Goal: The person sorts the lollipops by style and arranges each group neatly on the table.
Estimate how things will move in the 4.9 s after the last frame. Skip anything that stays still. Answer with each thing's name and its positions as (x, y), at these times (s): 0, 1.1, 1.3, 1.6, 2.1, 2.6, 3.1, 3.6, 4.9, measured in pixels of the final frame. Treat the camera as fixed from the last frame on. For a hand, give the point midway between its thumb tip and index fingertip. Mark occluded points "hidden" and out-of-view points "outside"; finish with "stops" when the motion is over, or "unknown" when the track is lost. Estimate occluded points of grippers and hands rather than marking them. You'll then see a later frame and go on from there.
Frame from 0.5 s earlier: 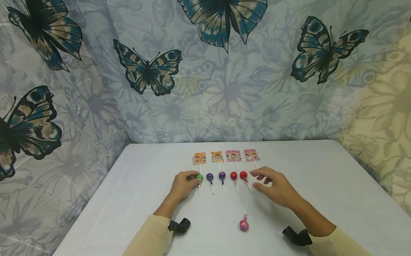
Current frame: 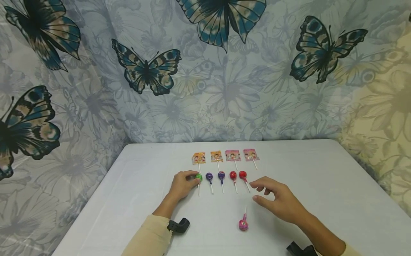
pink round lollipop: (243, 224) (243, 224) (243, 224) (243, 224) (243, 223) (246, 219) (247, 210) (258, 188) (255, 174)
right hand: (256, 193) (247, 218) (246, 222) (245, 225) (247, 226) (247, 222) (250, 212) (260, 189) (259, 173)

